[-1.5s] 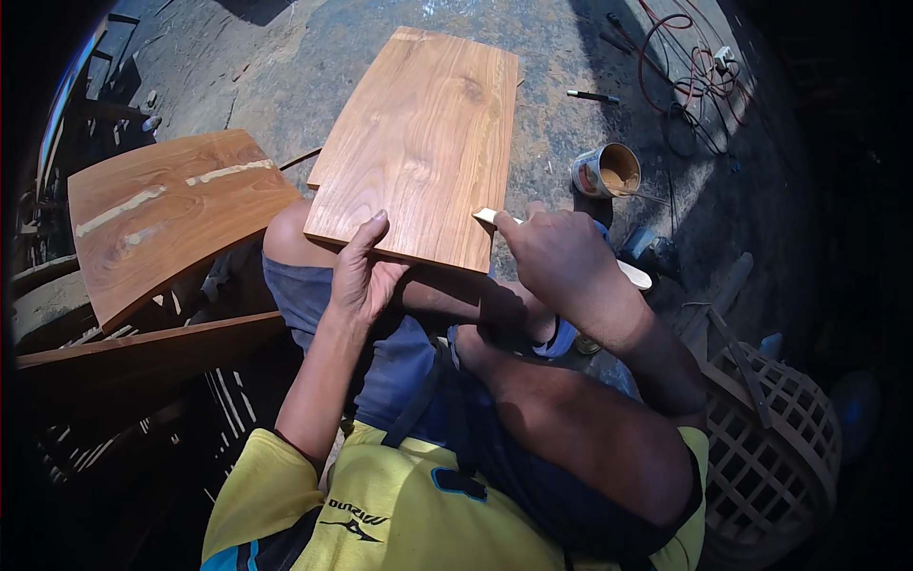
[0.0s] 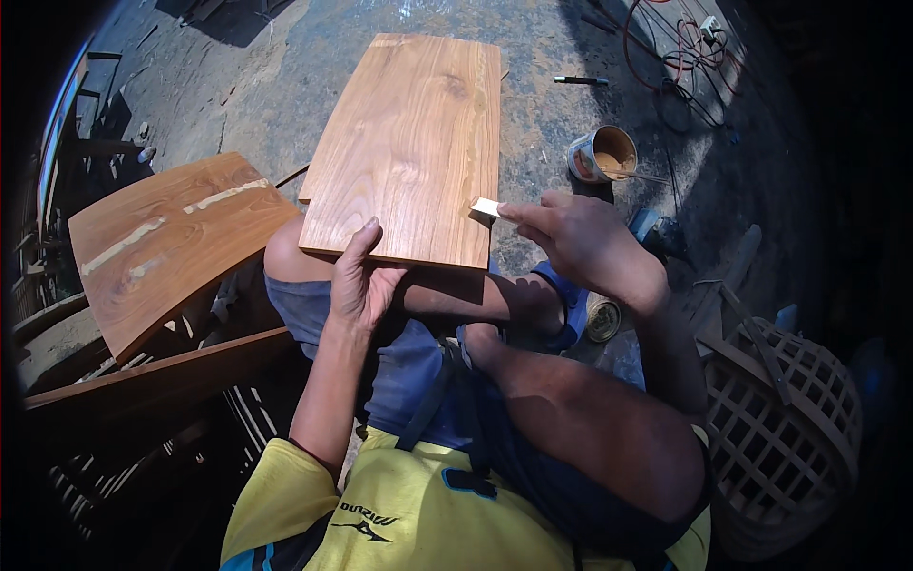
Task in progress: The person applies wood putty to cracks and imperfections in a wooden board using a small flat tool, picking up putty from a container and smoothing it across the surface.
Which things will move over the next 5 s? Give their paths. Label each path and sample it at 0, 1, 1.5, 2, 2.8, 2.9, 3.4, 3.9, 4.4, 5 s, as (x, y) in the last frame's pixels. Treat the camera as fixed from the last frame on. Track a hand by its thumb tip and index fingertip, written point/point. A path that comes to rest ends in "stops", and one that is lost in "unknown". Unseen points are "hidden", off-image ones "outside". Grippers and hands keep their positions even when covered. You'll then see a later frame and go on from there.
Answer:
notched wooden board: (409, 147) (407, 140) (406, 137) (439, 127) (319, 110) (311, 129) (340, 134) (350, 144) (359, 148) (339, 140)
flat wooden putty stick: (549, 228) (549, 216) (535, 208) (568, 198) (648, 168) (664, 162) (638, 174) (651, 182) (581, 220) (561, 196)
right hand: (525, 231)/(506, 214) (509, 210)/(503, 207) (515, 176)/(501, 191) (546, 173)/(521, 159) (641, 157)/(640, 136) (661, 162)/(661, 148) (619, 157)/(621, 159) (653, 181)/(650, 174) (575, 221)/(563, 187) (540, 193)/(523, 164)

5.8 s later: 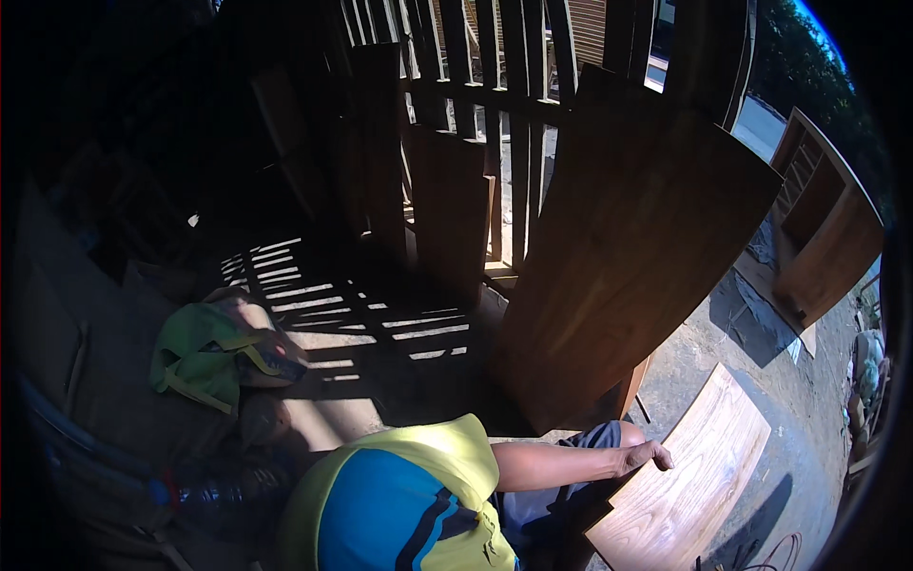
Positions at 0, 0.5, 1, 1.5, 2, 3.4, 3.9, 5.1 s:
notched wooden board: (690, 478) (688, 481) (688, 502) (689, 507) (690, 505) (679, 510) stops
left hand: (671, 452)/(667, 458) (672, 448)/(676, 460) (646, 465)/(650, 484) (641, 493)/(643, 493) (637, 502)/(634, 502) (631, 514)/(633, 508) stops
right hand: (665, 529)/(672, 522) (688, 522)/(686, 515) (665, 559)/(663, 554) (662, 558)/(655, 557) outside outside outside outside

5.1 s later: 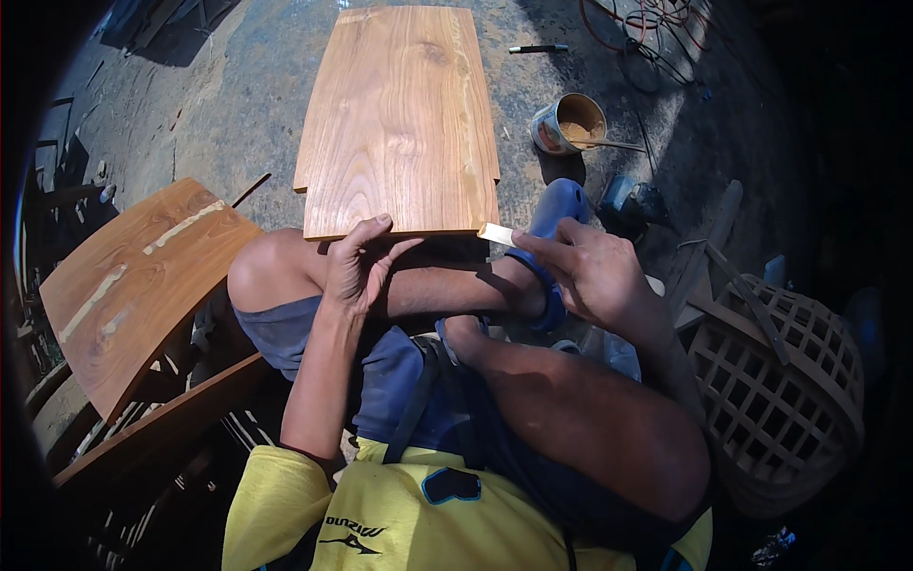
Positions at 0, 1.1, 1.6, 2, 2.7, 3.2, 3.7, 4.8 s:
flat wooden putty stick: (568, 257) (552, 189) (556, 176) (564, 178) (575, 233) (528, 135) (532, 144) (562, 172)
right hand: (549, 268)/(528, 232) (515, 181)/(498, 167) (528, 171)/(512, 161) (528, 178)/(512, 166) (542, 229)/(525, 212) (508, 133)/(495, 126) (508, 136)/(492, 128) (518, 157)/(504, 141)

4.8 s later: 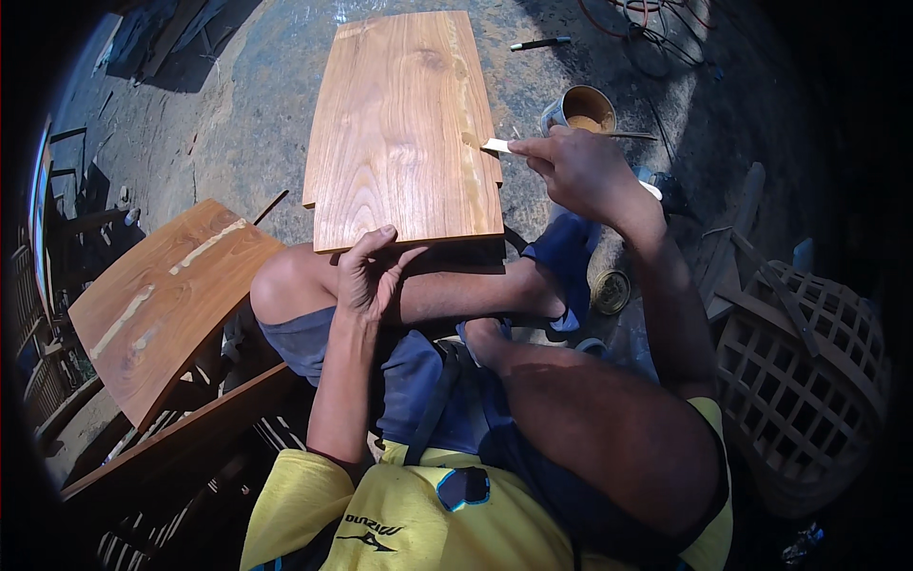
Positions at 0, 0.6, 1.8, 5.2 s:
notched wooden board: (404, 127) (402, 126) (395, 124) (366, 142)
flat wooden putty stick: (571, 167) (569, 154) (536, 113) (866, 318)
left hand: (384, 234)/(390, 226) (382, 234)/(388, 225) (393, 228)/(399, 209) (284, 217)/(287, 168)
right hand: (523, 156)/(508, 140) (528, 153)/(513, 146) (518, 117)/(512, 108) unknown

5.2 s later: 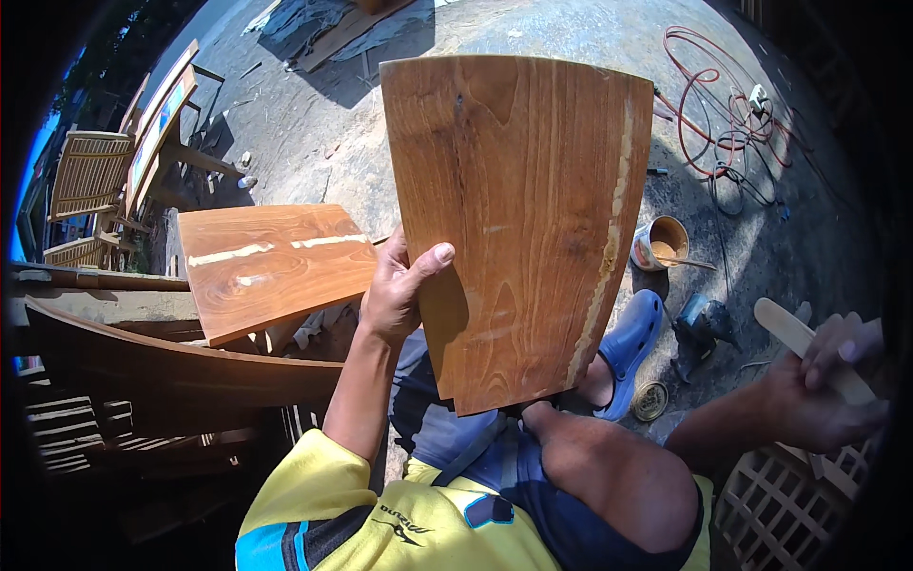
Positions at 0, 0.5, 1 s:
notched wooden board: (514, 221) (507, 231) (501, 241)
flat wooden putty stick: (816, 353) (539, 178) (562, 206)
right hand: (842, 281)/(832, 216) (530, 185)/(509, 135) (548, 204)/(527, 161)

